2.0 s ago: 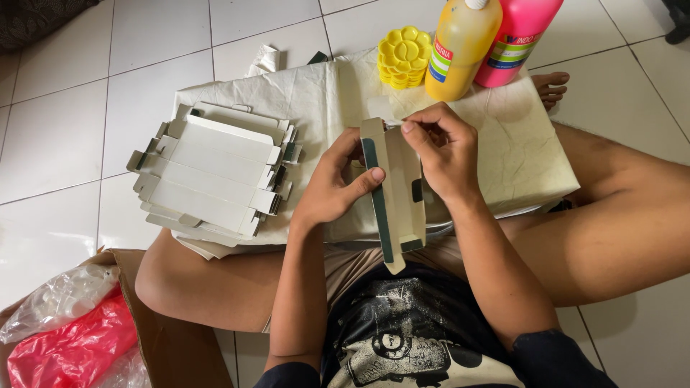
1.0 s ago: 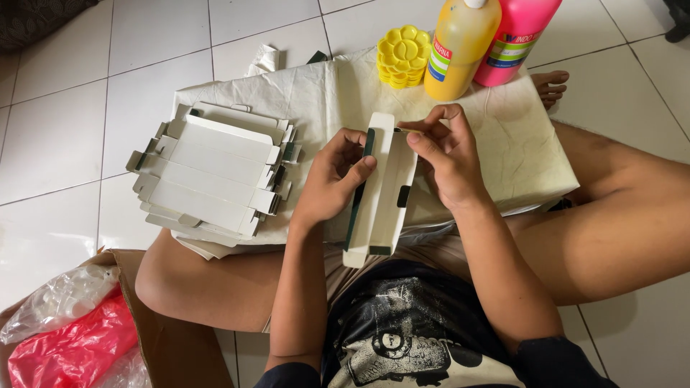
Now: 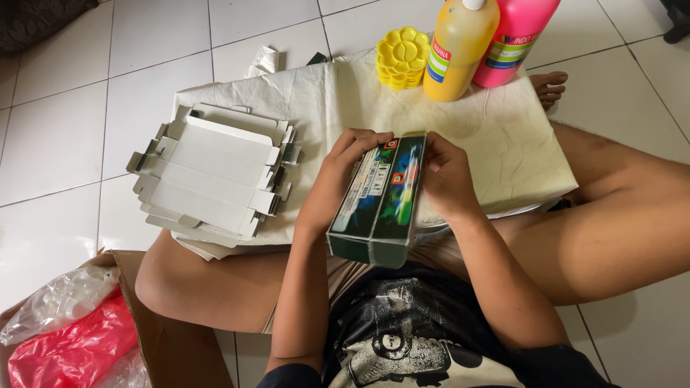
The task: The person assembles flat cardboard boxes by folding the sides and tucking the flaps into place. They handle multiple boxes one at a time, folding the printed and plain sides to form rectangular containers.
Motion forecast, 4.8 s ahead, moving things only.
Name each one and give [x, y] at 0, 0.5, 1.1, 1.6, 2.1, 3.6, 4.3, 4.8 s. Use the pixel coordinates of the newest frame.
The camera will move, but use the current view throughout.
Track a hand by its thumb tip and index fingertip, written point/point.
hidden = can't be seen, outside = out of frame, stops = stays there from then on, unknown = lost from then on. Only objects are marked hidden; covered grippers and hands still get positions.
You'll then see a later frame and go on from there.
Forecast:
dark green printed cardboard box: [379, 196] [364, 180] [365, 178] [362, 163] [370, 173] [398, 145] [408, 156] [407, 156]
left hand: [391, 184]/[387, 137] [394, 188]/[392, 145] [398, 193]/[396, 163] [408, 190]/[393, 166] [398, 187]/[395, 152] [339, 129]/[345, 136] [347, 140]/[358, 132] [354, 136]/[353, 126]
right hand: [399, 154]/[404, 155] [401, 168]/[396, 185] [396, 165]/[401, 189] [408, 163]/[402, 182] [395, 168]/[396, 184] [453, 132]/[457, 128] [464, 131]/[466, 124] [460, 132]/[463, 122]

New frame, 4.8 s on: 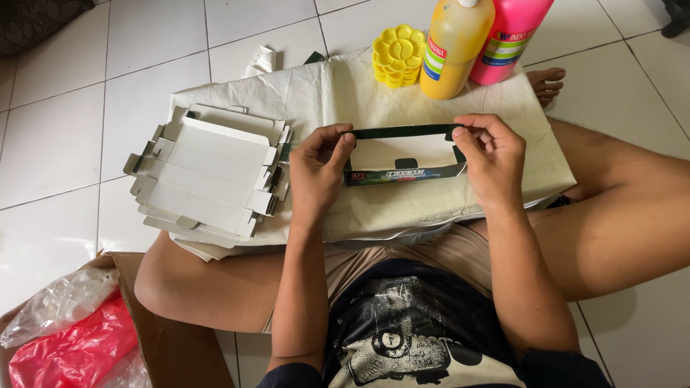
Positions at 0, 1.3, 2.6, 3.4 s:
dark green printed cardboard box: [404, 155] [408, 149] [408, 148] [404, 141]
left hand: [351, 135]/[349, 126] [358, 149]/[357, 129] [379, 158]/[382, 148] [355, 150]/[344, 124]
right hand: [457, 130]/[460, 121] [456, 136]/[462, 121] [439, 151]/[442, 140] [453, 145]/[454, 119]

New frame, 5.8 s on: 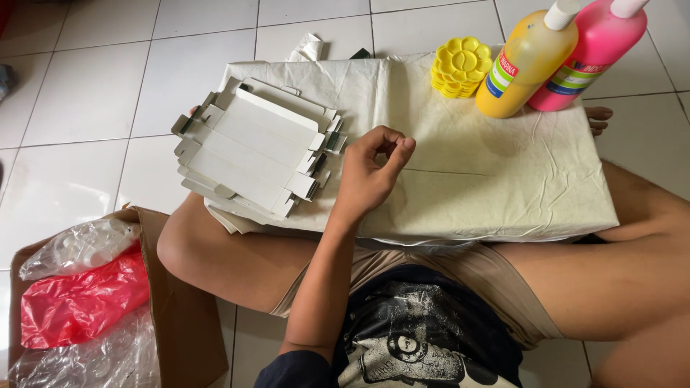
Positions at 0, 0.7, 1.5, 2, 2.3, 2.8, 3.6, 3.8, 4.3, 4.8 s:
dark green printed cardboard box blank: [257, 145] [257, 150] [259, 143] [239, 118] [230, 87] [337, 87] [455, 157] [444, 167] [443, 162] [444, 158]
left hand: [412, 141]/[407, 152] [406, 152]/[406, 145] [403, 165]/[395, 164] [400, 165]/[388, 168] [409, 149]/[391, 162] [352, 135]/[364, 108] [338, 134]/[367, 104] [362, 136]/[374, 106] [416, 210]/[427, 194] [393, 184]/[412, 184]
right hand: [584, 148]/[598, 145] [295, 146]/[309, 128] [292, 111]/[308, 120] [284, 82]/[288, 90] [298, 52]/[316, 67] [432, 48]/[432, 57] [532, 162]/[530, 167] [514, 184]/[496, 182] [476, 215]/[474, 197] [461, 205]/[461, 205]

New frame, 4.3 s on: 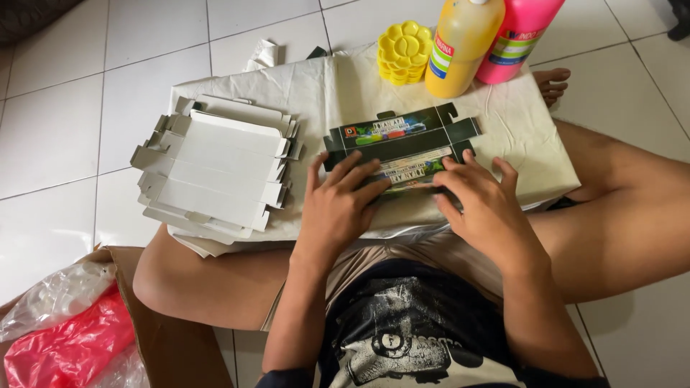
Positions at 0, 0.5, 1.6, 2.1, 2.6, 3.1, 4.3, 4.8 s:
dark green printed cardboard box blank: [399, 151] [398, 147] [393, 150] [397, 150] [397, 148] [397, 147] [396, 147] [384, 175]
left hand: [381, 203]/[389, 186] [351, 181]/[370, 179] [384, 188]/[377, 189] [414, 221]/[405, 194] [406, 216]/[402, 193] [405, 210]/[405, 191] [405, 226]/[397, 193] [434, 254]/[412, 219]
right hand: [441, 199]/[436, 182] [425, 191]/[426, 191] [421, 184]/[423, 180] [418, 206]/[409, 185] [417, 210]/[421, 188] [421, 210]/[423, 190] [426, 206]/[415, 195] [432, 187]/[450, 185]

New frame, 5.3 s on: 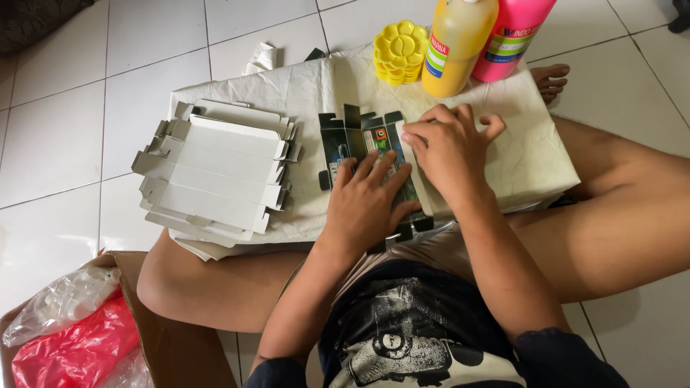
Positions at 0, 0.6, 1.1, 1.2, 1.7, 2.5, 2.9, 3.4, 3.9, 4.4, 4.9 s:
left hand: [423, 202]/[410, 167] [431, 187]/[404, 138] [415, 166]/[401, 134] [413, 166]/[401, 135] [415, 163]/[402, 136] [414, 165]/[401, 139] [413, 166]/[402, 139] [409, 164]/[401, 137] [403, 163]/[401, 138] [410, 148]/[396, 139] [408, 148]/[393, 131]
right hand: [408, 140]/[407, 134] [403, 113]/[408, 118] [406, 119]/[411, 130] [408, 125]/[413, 136] [426, 159]/[425, 170] [422, 189]/[425, 186] [418, 138]/[415, 134] [411, 139]/[412, 138] [409, 146]/[412, 148] [422, 167]/[425, 171] [430, 202]/[436, 204]

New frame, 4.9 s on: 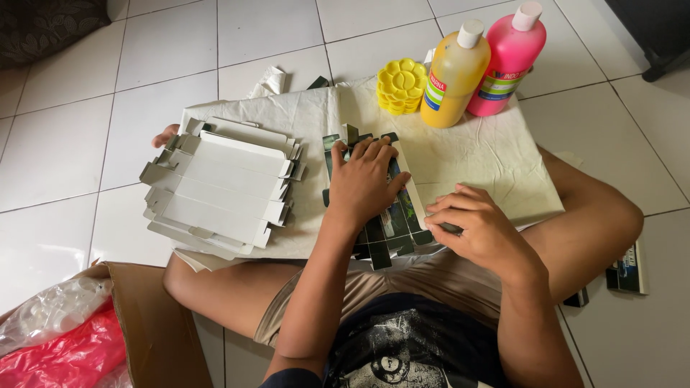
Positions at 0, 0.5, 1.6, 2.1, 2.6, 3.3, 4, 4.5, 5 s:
left hand: [408, 173]/[393, 156] [409, 171]/[396, 149] [405, 167]/[397, 152] [404, 175]/[395, 148] [421, 230]/[405, 187] [418, 250]/[413, 199] [416, 253]/[413, 203] [410, 251]/[405, 200] [406, 250]/[409, 196]
right hand: [428, 224]/[433, 227] [419, 168]/[418, 168] [422, 165]/[416, 167] [416, 161]/[414, 168] [402, 163]/[413, 164] [401, 154]/[407, 158] [403, 147]/[408, 160] [415, 181]/[421, 191] [415, 180]/[419, 182]

